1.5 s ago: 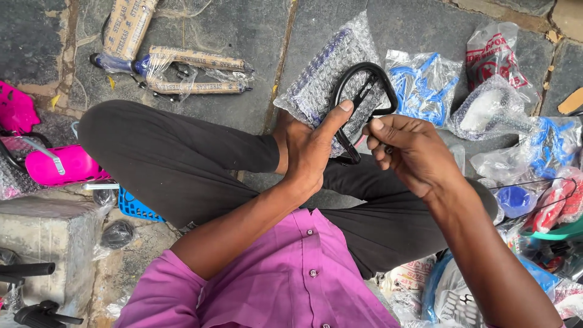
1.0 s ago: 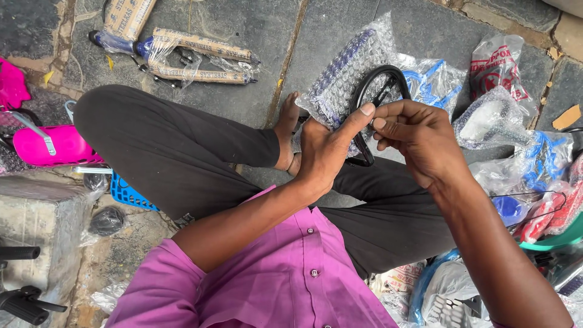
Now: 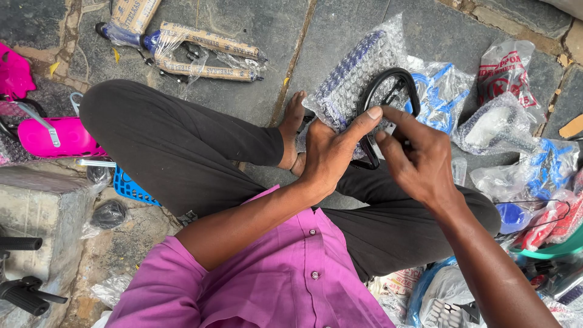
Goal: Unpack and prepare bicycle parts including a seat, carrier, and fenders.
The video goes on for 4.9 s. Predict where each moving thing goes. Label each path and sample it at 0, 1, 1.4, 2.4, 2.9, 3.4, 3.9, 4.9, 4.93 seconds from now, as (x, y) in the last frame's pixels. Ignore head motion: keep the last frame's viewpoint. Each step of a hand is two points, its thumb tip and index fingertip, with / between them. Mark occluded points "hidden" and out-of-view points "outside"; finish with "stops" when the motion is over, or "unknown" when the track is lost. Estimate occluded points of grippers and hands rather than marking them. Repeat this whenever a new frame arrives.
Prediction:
left hand: (375, 114)/(375, 119) (378, 115)/(370, 135) (374, 114)/(371, 122) (373, 124)/(371, 120) (375, 127)/(372, 116) (379, 125)/(376, 114) (377, 125)/(372, 122) (377, 121)/(366, 136) (377, 120)/(367, 136)
right hand: (384, 131)/(386, 134) (375, 130)/(386, 127) (408, 110)/(398, 106) (399, 100)/(402, 90) (396, 94)/(408, 108) (411, 92)/(418, 98) (404, 91)/(409, 97) (380, 124)/(389, 129) (379, 125)/(387, 126)

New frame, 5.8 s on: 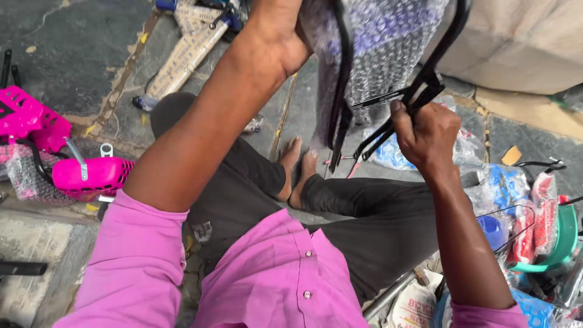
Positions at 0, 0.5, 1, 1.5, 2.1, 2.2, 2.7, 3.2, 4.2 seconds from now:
black bicycle carrier with bubble-wrapped seat: (383, 64) (390, 148) (399, 168) (409, 178) (414, 183) stops
right hand: (394, 103)/(405, 119) (430, 160)/(436, 187) (434, 187)/(438, 216) (432, 198)/(440, 231) (439, 204)/(442, 236) (441, 204)/(447, 240) (437, 208)/(443, 242) (432, 214)/(432, 241) (432, 213)/(426, 234)

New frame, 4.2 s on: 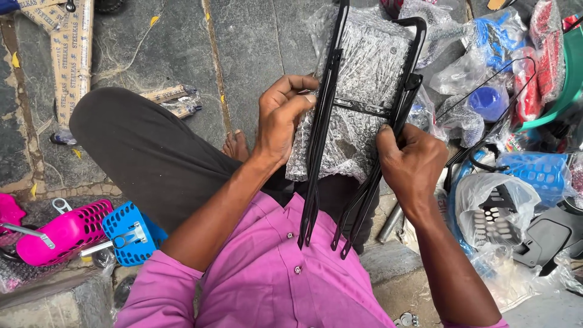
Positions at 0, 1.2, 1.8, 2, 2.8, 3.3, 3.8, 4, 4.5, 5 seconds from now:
black bicycle carrier with bubble-wrapped seat: (360, 109) (346, 94) (346, 95) (344, 98) (341, 96) (352, 89) stops
left hand: (312, 99)/(313, 79) (334, 113)/(336, 67) (341, 111)/(342, 71) (340, 112)/(341, 71) (341, 115)/(339, 69) (340, 112)/(337, 67) (343, 116)/(337, 65) (342, 114)/(338, 66) (343, 116)/(338, 64) (341, 117)/(332, 63)
right hand: (390, 129)/(394, 153) (364, 70)/(352, 63) (356, 94)/(352, 85) (358, 90)/(353, 84) (355, 90)/(366, 82) (383, 74)/(384, 68) (386, 110)/(385, 103) (386, 109)/(381, 99) (377, 109)/(384, 100) (376, 108)/(384, 94)

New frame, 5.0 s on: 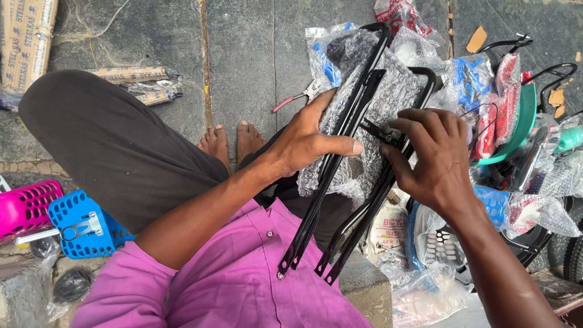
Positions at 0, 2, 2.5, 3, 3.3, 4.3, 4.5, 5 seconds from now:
black bicycle carrier with bubble-wrapped seat: (369, 126) hidden (35, 72) (82, 59) (65, 34) (85, 45) (110, 49) (131, 51)
pink-handled pliers: (299, 97) hidden hidden hidden (196, 154) (201, 164) (213, 162) (213, 158)
right hand: (384, 144)/(394, 131) (347, 163)/(349, 164) (295, 138)/(293, 135) (359, 157)/(342, 145) (221, 194)/(204, 158) (230, 179)/(202, 149) (227, 208)/(207, 174) (234, 193)/(228, 195)

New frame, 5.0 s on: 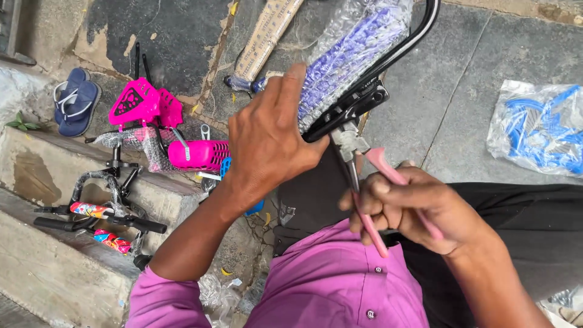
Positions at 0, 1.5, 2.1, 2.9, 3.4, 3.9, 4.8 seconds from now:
black bicycle carrier with bubble-wrapped seat: (357, 68) (353, 72) (348, 70) (344, 39) (348, 49) (347, 39) (333, 40)
pink-handled pliers: (364, 166) (364, 164) (363, 145) (354, 140) (351, 156) (359, 134) (366, 117)
left hand: (329, 136)/(302, 67) (332, 129)/(303, 59) (328, 126)/(302, 56) (317, 126)/(289, 57) (316, 129)/(292, 59) (324, 118)/(294, 60) (313, 94)/(284, 33)
right hand: (369, 200)/(361, 201) (358, 194)/(351, 168) (356, 184)/(365, 154) (346, 178)/(356, 146) (349, 178)/(340, 180) (361, 166)/(371, 131) (362, 155)/(371, 120)

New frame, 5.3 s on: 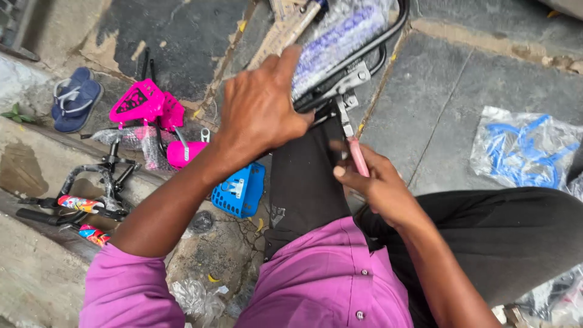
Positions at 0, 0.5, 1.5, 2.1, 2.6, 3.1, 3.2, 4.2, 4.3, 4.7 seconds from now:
black bicycle carrier with bubble-wrapped seat: (342, 55) (345, 62) (337, 73) (337, 75) (341, 76) (338, 76) (341, 77) stops
pink-handled pliers: (352, 139) (346, 155) (349, 147) (347, 159) (341, 150) (351, 143) (347, 141) (345, 159) (340, 156) (350, 143)
left hand: (310, 121)/(293, 58) (308, 121)/(294, 55) (311, 117)/(298, 53) (311, 119)/(298, 58) (312, 120)/(299, 54) (313, 119)/(298, 51) (312, 122)/(301, 53) (315, 122)/(305, 54) stops
right hand: (337, 171)/(344, 145) (340, 174)/(350, 156) (341, 176)/(346, 151) (339, 188)/(334, 174) (347, 176)/(349, 152) (342, 181)/(353, 153) (346, 174)/(354, 147) (343, 179)/(349, 153) (340, 182)/(348, 156) (346, 175)/(357, 144)

